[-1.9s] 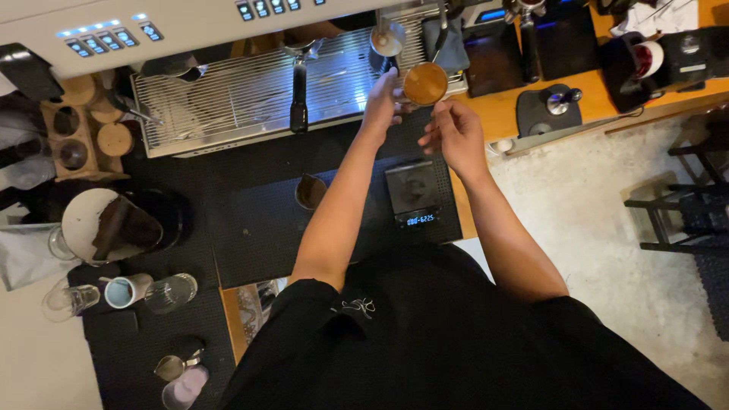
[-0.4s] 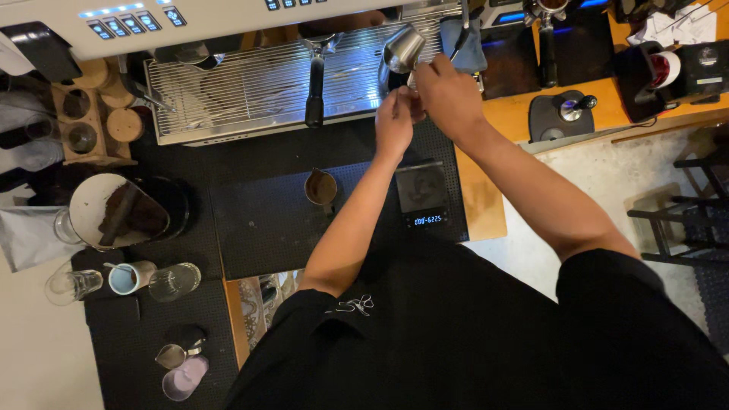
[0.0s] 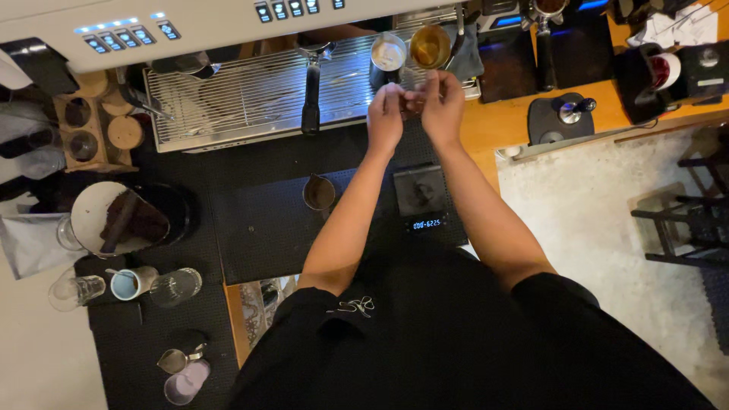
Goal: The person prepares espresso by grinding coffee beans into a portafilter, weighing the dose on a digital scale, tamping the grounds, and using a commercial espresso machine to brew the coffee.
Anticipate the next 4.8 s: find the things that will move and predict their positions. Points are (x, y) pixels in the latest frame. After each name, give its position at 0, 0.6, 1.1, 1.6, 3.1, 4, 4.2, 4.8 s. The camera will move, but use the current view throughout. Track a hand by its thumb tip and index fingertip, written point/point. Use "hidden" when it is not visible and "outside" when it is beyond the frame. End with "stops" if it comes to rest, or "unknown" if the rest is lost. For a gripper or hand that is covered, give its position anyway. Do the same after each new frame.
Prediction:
black-handled portafilter: (544, 32) (544, 32) (574, 37) (566, 34) (572, 30) (426, 196) (417, 196) (425, 203)
left hand: (393, 88)/(405, 96) (400, 126)/(398, 116) (497, 111)/(499, 104) (480, 50)/(473, 54) (494, 43)/(485, 42) (427, 202)/(402, 168) (418, 204)/(394, 169) (414, 201)/(397, 170)
right hand: (430, 74)/(425, 79) (513, 114)/(507, 114) (575, 80)/(550, 105) (575, 84)/(560, 105) (585, 78)/(557, 98) (441, 209)/(443, 222) (428, 211)/(429, 217) (448, 195)/(452, 189)

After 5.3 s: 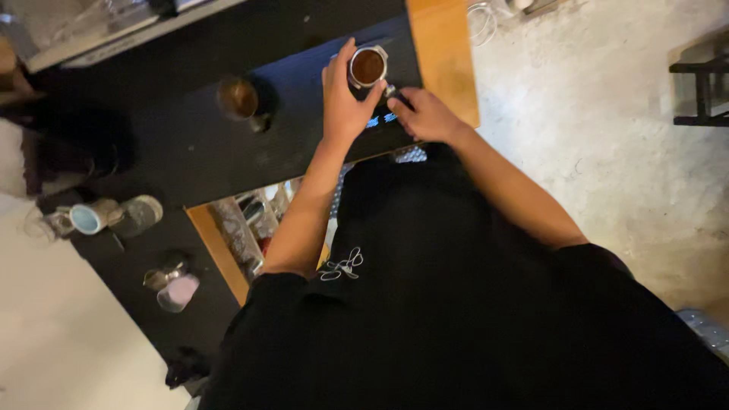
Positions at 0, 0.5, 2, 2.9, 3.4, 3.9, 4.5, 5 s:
black-handled portafilter: (379, 82) (524, 33) (500, 35) (500, 36) (523, 20) (585, 52) (323, 158) (148, 148)
left hand: (384, 85)/(355, 43) (533, 33)/outside (498, 10)/(500, 8) (512, 8)/(514, 0) outside (587, 32)/outside (311, 184)/(315, 139) (137, 222)/(89, 206)
right hand: (390, 104)/(402, 112) (524, 54)/(513, 65) (505, 46)/(504, 58) (505, 43)/(504, 53) (534, 36)/(524, 46) (599, 75)/(593, 84) (336, 164)/(341, 160) (159, 162)/(181, 170)

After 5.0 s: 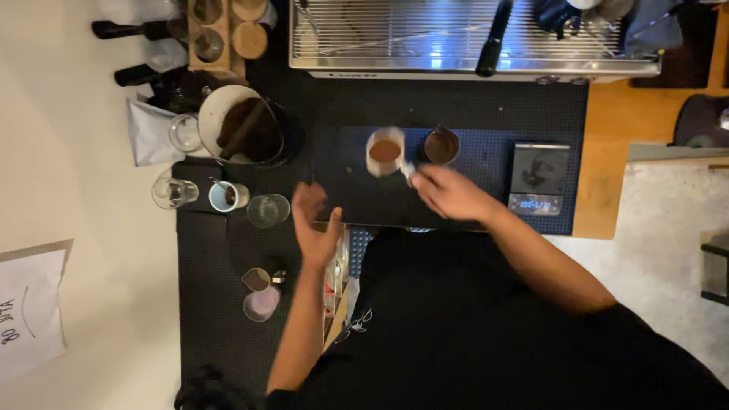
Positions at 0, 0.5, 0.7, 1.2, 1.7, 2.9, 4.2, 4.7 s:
small steel espresso cup: (615, 8) (615, 8) (615, 8) (615, 8) (615, 8) (434, 50) (384, 13) (384, 13)
black-handled portafilter: (399, 162) (382, 17) (370, 6) (362, 29) (352, 55) stops
left hand: (347, 214)/(320, 183) (349, 204)/(344, 186) (340, 158)/(339, 146) outside outside outside outside unknown
right hand: (414, 178)/(415, 190) (359, 27)/(357, 33) (346, 11)/(347, 13) (338, 45)/(351, 5) (421, 98)/(426, 88) (441, 83)/(436, 88) (503, 32)/(484, 48) (451, 17)/(432, 20)

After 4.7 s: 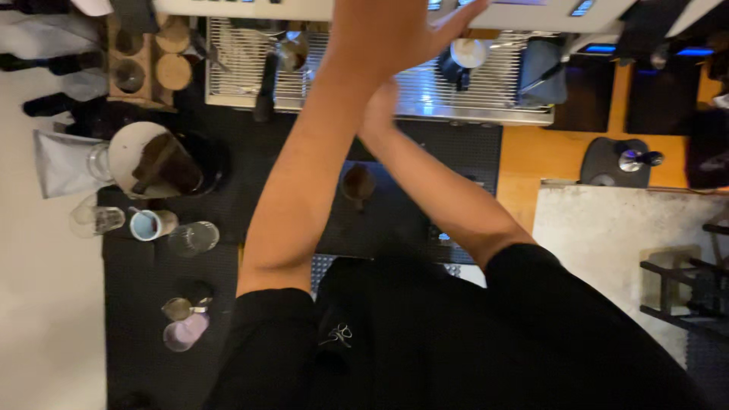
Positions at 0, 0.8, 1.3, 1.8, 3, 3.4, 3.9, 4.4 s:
black-handled portafilter: (385, 77) (360, 82) (131, 188) (86, 201) (421, 231) (349, 262) (303, 330) (306, 327)
brown cleaning cloth: hidden hidden hidden hidden hidden hidden (382, 240) (340, 295)
right hand: (366, 64)/(350, 64) (347, 102)/(344, 114) (187, 205)/(188, 187) (152, 203)/(143, 182) (405, 238)/(396, 242) (341, 280)/(333, 252) (376, 238)/(379, 233) (345, 334)/(337, 302)

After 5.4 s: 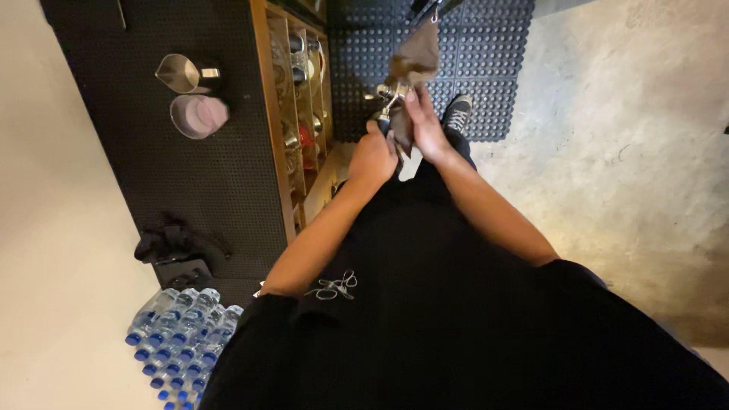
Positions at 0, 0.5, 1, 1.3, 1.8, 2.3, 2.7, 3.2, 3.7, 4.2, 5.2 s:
black-handled portafilter: (388, 105) (387, 109) (371, 136) (377, 113) (477, 24) outside outside outside outside outside outside
brown cleaning cloth: (413, 74) (410, 75) (406, 70) (398, 61) hidden hidden hidden hidden hidden hidden hidden
left hand: (391, 135)/(375, 134) (390, 139)/(374, 135) (376, 145)/(373, 155) (374, 137)/(370, 143) (461, 53)/(455, 60) outside outside outside outside outside outside
right hand: (420, 88)/(409, 82) (421, 92)/(408, 82) (393, 133)/(390, 101) (403, 109)/(404, 98) (463, 92)/(477, 72) outside outside outside outside outside outside

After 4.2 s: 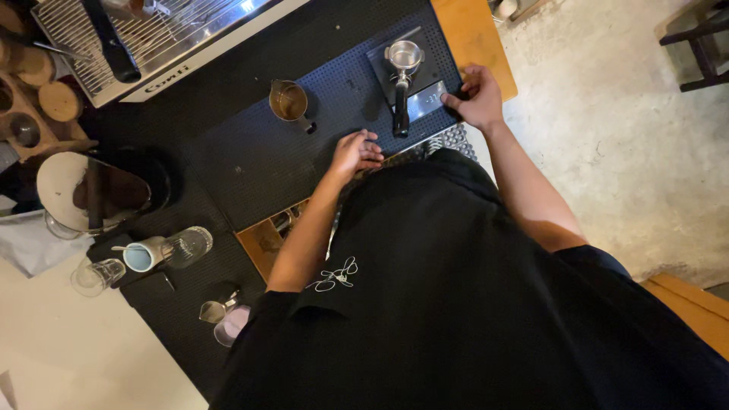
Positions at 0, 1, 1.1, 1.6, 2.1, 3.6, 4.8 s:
black-handled portafilter: (402, 75) outside outside outside outside outside outside
left hand: (363, 131)/(373, 138) (464, 7)/outside outside outside outside (445, 5)/outside (360, 116)/(359, 103)
right hand: (445, 99)/(466, 75) outside outside outside outside (477, 36)/(474, 27) (452, 45)/(455, 42)

